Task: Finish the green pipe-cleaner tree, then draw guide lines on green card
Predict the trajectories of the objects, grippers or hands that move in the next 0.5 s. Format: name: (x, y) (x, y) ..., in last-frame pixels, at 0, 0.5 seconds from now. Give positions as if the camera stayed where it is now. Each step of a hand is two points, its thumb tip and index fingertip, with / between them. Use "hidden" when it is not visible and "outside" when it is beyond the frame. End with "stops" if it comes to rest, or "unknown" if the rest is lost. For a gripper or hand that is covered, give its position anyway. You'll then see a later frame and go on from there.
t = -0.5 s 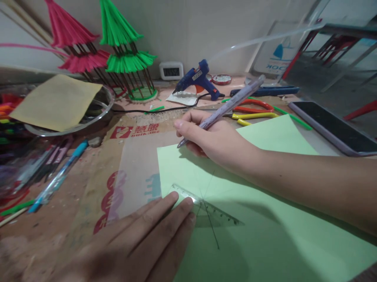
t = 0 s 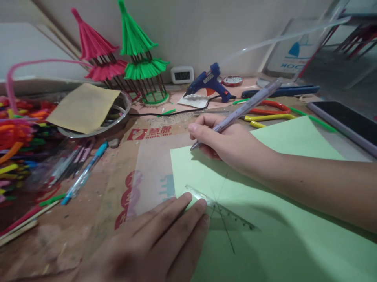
left hand: (185, 252)/(208, 218) (173, 245)/(208, 219)

